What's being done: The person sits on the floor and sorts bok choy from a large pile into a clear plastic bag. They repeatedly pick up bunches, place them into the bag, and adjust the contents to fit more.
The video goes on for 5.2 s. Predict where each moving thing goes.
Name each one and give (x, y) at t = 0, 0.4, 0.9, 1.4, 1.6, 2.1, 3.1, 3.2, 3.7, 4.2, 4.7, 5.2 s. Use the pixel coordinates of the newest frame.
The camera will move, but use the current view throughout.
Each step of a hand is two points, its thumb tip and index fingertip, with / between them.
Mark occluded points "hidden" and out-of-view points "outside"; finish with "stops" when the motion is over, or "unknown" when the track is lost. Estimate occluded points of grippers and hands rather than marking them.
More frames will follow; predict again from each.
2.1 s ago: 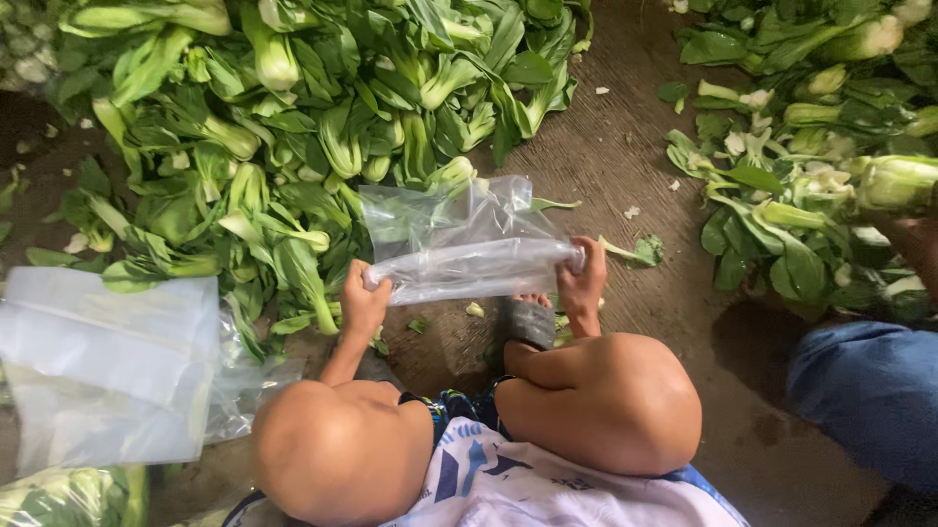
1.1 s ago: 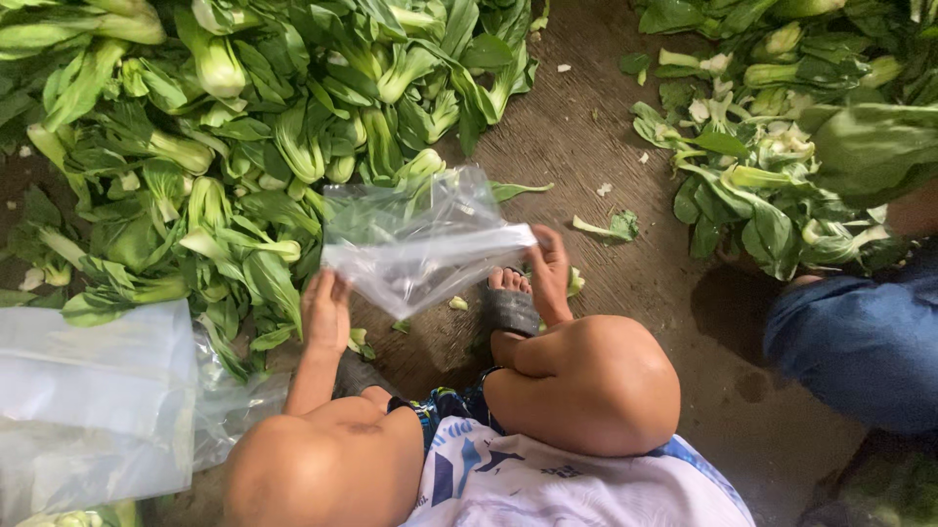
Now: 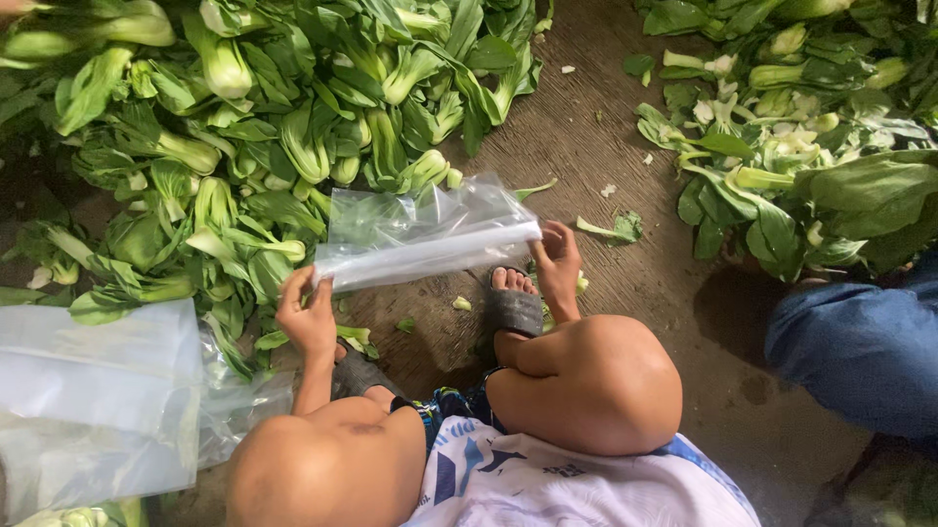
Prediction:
clear plastic bag: (425, 237) (440, 258) (427, 242) (421, 240) (430, 268) (432, 266) (433, 291) (437, 283) (420, 264) (426, 257) (430, 252) (451, 261)
left hand: (326, 280)/(314, 274) (326, 281)/(332, 276) (316, 277)/(304, 283) (323, 283)/(325, 274) (320, 283)/(322, 283) (333, 281)/(325, 291) (303, 304)/(321, 303) (331, 318)/(334, 300) (291, 284)/(280, 296) (316, 283)/(305, 294) (325, 283)/(327, 283) (364, 308)/(358, 295)
right hand: (532, 241)/(545, 223) (564, 233)/(553, 215) (552, 249)/(547, 230) (532, 235)/(536, 212) (537, 233)/(527, 216) (536, 247)/(536, 225) (551, 244)/(543, 225) (552, 246)/(555, 221) (549, 251)/(548, 235) (543, 250)/(543, 231) (537, 235)/(539, 217) (588, 229)/(581, 207)

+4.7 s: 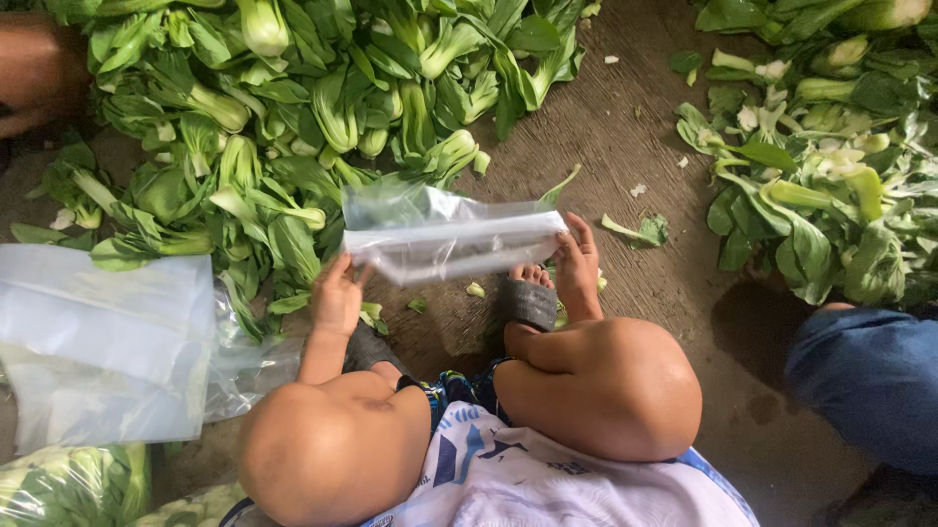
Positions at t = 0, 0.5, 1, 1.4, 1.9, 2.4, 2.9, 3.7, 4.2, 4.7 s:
clear plastic bag: (451, 237) (473, 249) (444, 236) (447, 244) (447, 238) (448, 267) (454, 256) (453, 246) (439, 244) (440, 267)
left hand: (343, 257)/(346, 257) (380, 286)/(376, 273) (327, 259)/(325, 263) (329, 262)/(318, 258) (340, 260)/(328, 250) (332, 270)/(345, 265) (367, 279)/(352, 266) (334, 258)/(324, 269) (338, 266)/(324, 260) (334, 267)/(344, 260)
right hand: (563, 231)/(566, 213) (616, 231)/(611, 208) (572, 237)/(574, 225) (575, 239)/(577, 228) (563, 234)/(572, 219) (563, 235)/(553, 208) (562, 238)/(576, 211) (574, 244)/(572, 229) (553, 240)/(563, 219) (550, 236)/(548, 213)

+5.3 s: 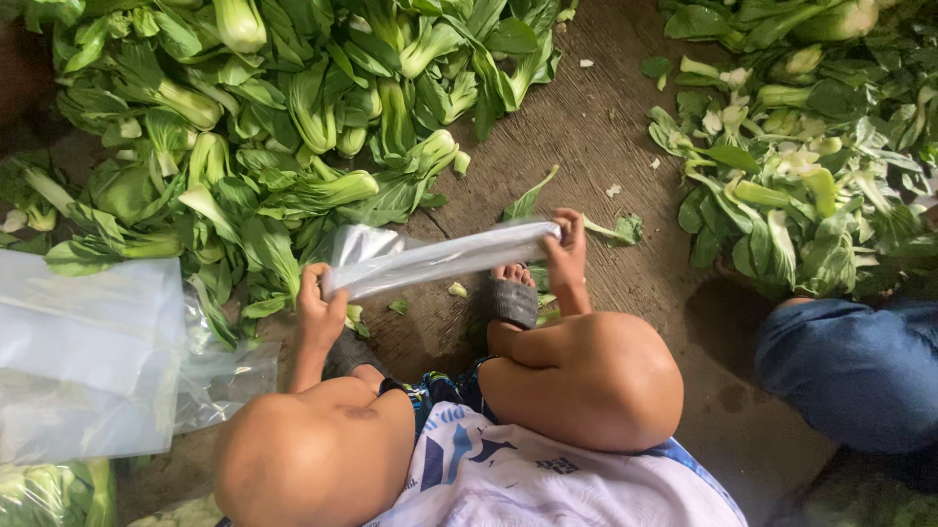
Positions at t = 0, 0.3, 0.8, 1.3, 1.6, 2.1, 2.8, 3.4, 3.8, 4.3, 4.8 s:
clear plastic bag: (437, 258) (423, 246) (423, 251) (413, 242) (419, 264) (416, 259) (423, 252) (414, 256) (427, 279) (424, 266) (426, 254)
left hand: (341, 286)/(331, 270) (311, 263)/(298, 270) (307, 255)/(299, 271) (299, 266)/(295, 253) (303, 257)/(312, 254) (305, 266)/(292, 264) (310, 260)/(301, 272) (309, 259)/(312, 254) (309, 284)/(328, 280) (327, 284)/(317, 273) (310, 282)/(304, 274)
right hand: (544, 235)/(554, 211) (541, 241)/(541, 225) (545, 243)/(544, 228) (522, 229)/(534, 214) (527, 226)/(522, 216) (523, 239)/(539, 213) (544, 245)/(542, 229) (521, 232)/(533, 213) (543, 232)/(535, 215) (524, 245)/(535, 215) (541, 245)/(540, 228)

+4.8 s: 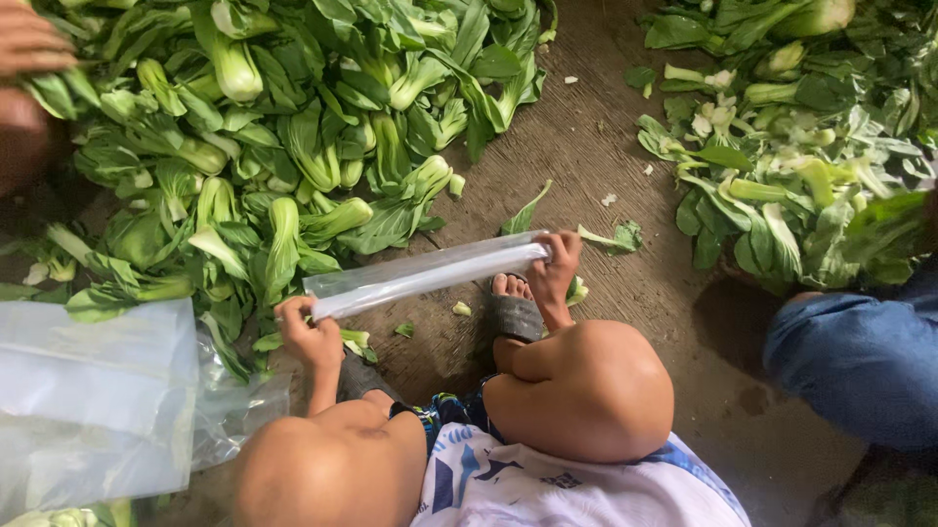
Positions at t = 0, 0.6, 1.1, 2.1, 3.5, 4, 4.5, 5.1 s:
clear plastic bag: (428, 275) (435, 283) (432, 281) (430, 304) (420, 274) (438, 260) (460, 306) (467, 307)
left hand: (317, 311)/(311, 303) (337, 306)/(327, 305) (333, 304)/(325, 303) (312, 316)/(321, 314) (313, 301)/(306, 290) unknown
right hand: (542, 257)/(539, 240) (543, 256)/(539, 241) (538, 262)/(533, 240) (533, 254)/(524, 235) (538, 252)/(535, 240) (482, 318)/(475, 294) (476, 244)/(476, 230) (494, 256)/(497, 247)

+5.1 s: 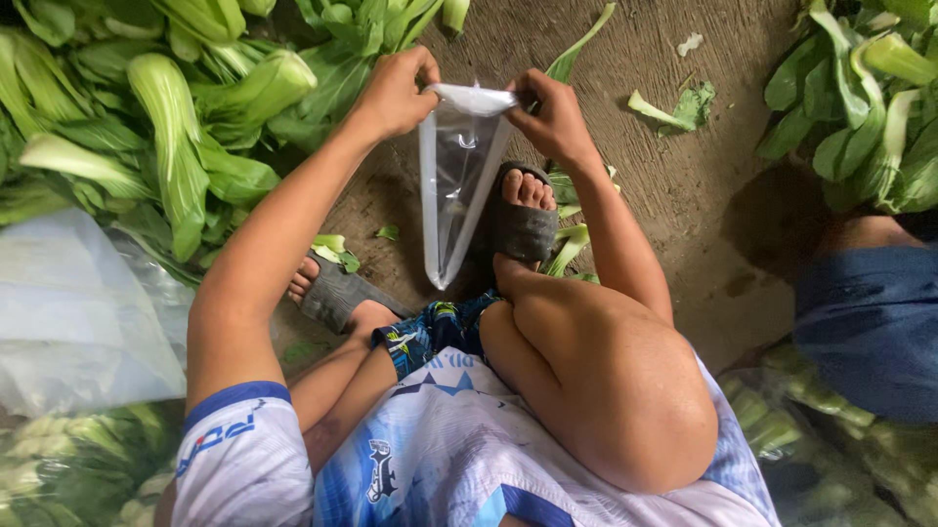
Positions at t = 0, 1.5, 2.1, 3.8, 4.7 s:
clear plastic bag: (462, 173) (488, 33) (501, 39) (493, 111) (454, 152)
pair of bok choy heads: (208, 124) (208, 124) (208, 124) (208, 124) (252, 57)
single bok choy head: (352, 59) (352, 59) (352, 59) (352, 59) outside
left hand: (441, 90)/(435, 73) (441, 101)/(424, 103) (468, 128)/(457, 123) (223, 71)/(150, 59) (295, 72)/(252, 10)
right hand: (504, 104)/(509, 89) (540, 98)/(529, 94) (537, 123)/(522, 113) (571, 167)/(588, 161) outside

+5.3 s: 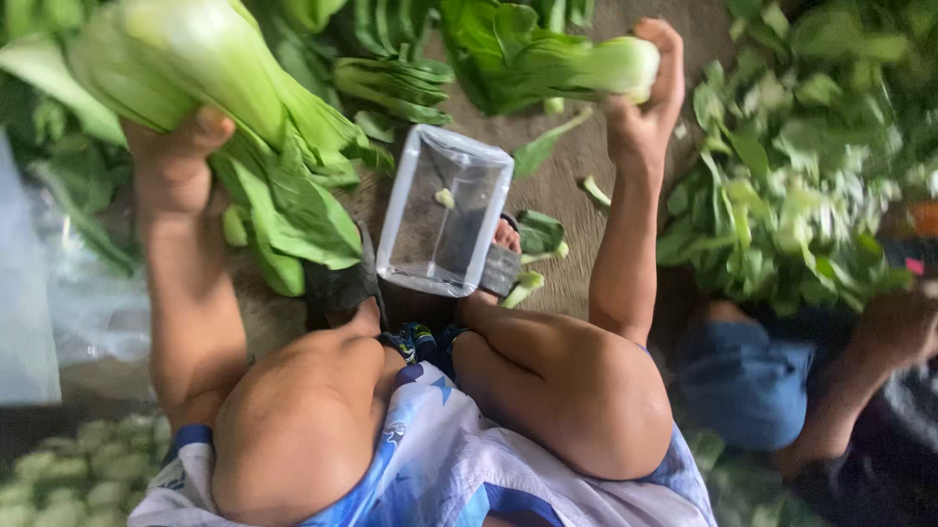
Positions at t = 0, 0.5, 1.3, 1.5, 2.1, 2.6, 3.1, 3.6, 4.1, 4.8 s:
clear plastic bag: (444, 211) (444, 211) (444, 211) (444, 211) (449, 214) (449, 216) (449, 209) (437, 193) (424, 159) (416, 182)
pair of bok choy heads: (220, 117) (412, 212) (417, 208) (417, 215) (409, 210) (416, 219) (414, 218) (414, 204) (417, 187) (420, 201)
single bok choy head: (550, 66) (490, 238) (463, 226) (462, 229) (457, 230) (458, 235) (462, 231) (467, 211) (458, 162) (439, 157)
left hand: (229, 116)/(207, 63) (424, 193)/(427, 185) (420, 166)/(397, 141) (414, 177)/(389, 151) (396, 157)/(383, 133) (415, 178)/(409, 148) (426, 195)/(416, 154) (424, 178)/(407, 139) (384, 173)/(353, 167) unknown
right hand: (613, 91)/(638, 35) (508, 194)/(501, 176) (450, 184)/(486, 167) (450, 177)/(489, 163) (463, 170)/(489, 138) (467, 189)/(481, 165) (475, 185)/(488, 169) (466, 175)/(479, 138) (418, 121)/(406, 89) (423, 148)/(416, 125)

